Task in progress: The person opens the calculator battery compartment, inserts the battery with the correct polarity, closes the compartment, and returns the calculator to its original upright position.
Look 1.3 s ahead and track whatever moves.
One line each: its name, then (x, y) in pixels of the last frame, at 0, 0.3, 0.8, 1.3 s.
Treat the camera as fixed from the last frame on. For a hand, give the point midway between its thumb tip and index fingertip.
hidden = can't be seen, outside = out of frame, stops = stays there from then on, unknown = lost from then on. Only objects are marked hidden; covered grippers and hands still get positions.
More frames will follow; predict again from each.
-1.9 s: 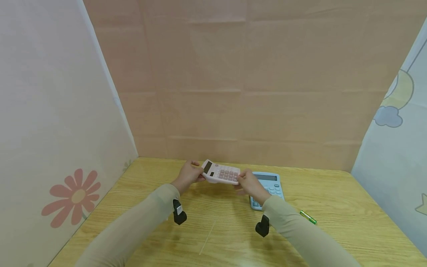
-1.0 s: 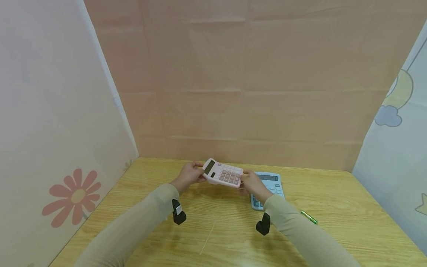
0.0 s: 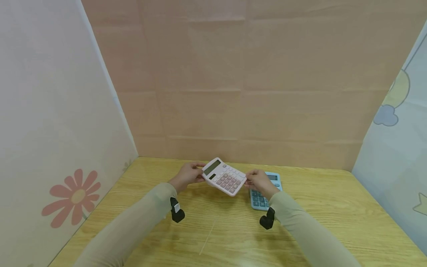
right hand: (249, 177) (250, 178) (249, 179) (249, 187)

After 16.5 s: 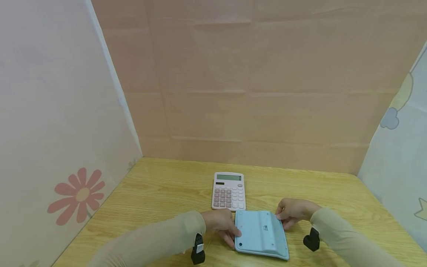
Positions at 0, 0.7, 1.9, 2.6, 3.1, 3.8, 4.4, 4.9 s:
right hand: (283, 222) (283, 220) (281, 225) (281, 223) (268, 227) stops

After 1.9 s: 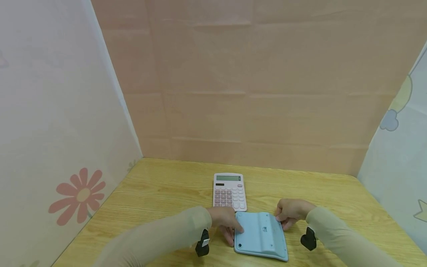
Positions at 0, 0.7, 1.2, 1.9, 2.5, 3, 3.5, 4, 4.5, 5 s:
blue battery cover: (268, 230) (267, 230) (268, 230) hidden hidden (269, 232) (269, 229) (270, 229) (271, 224) (276, 196)
right hand: (282, 223) (282, 221) (271, 227) (269, 230) (269, 228) (269, 228) (274, 235) (273, 234) (274, 230) (278, 200)

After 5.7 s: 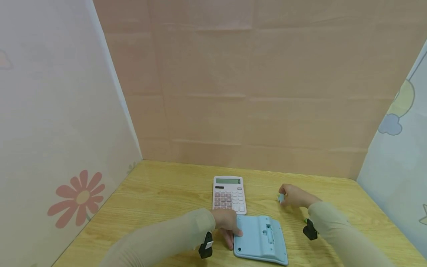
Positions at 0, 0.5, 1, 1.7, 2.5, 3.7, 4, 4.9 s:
green battery: (307, 222) (307, 222) (307, 222) (307, 222) (307, 222) (314, 227) (309, 226) (286, 222)
right hand: (285, 201) (284, 204) (285, 204) (284, 204) (308, 213) (312, 224) (306, 221) (282, 220)

